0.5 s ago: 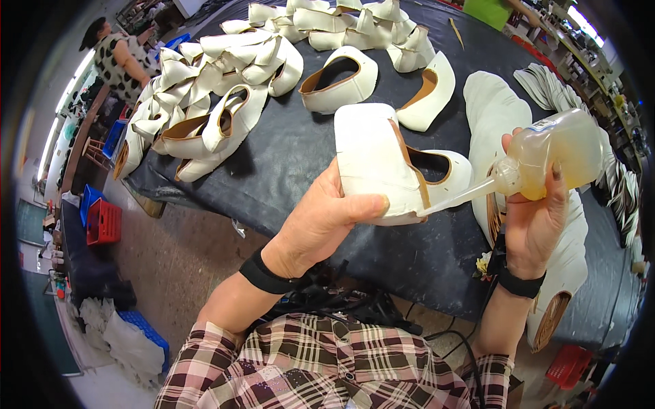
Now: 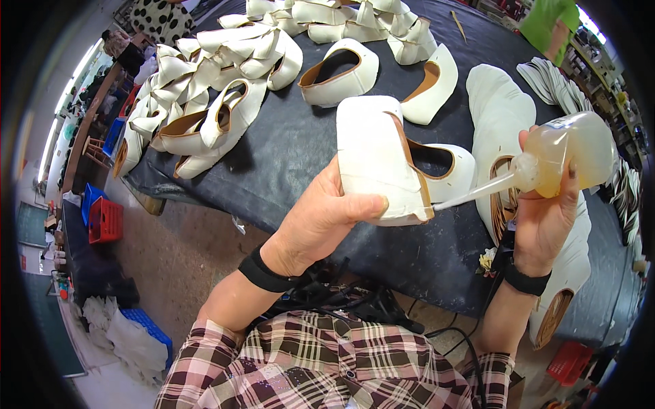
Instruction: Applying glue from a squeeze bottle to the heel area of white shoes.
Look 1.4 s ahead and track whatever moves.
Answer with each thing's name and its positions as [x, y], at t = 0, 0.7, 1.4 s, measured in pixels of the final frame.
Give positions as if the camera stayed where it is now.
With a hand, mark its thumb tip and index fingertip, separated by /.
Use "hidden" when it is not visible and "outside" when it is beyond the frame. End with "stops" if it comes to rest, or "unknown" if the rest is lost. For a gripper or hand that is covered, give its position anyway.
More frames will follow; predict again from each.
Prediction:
translucent glue squeeze bottle: [565, 154] [547, 157] [514, 185]
left hand: [385, 198]/[389, 147] [394, 194]/[395, 149] [377, 208]/[392, 159]
right hand: [568, 168]/[553, 130] [559, 170]/[542, 139] [535, 195]/[504, 172]

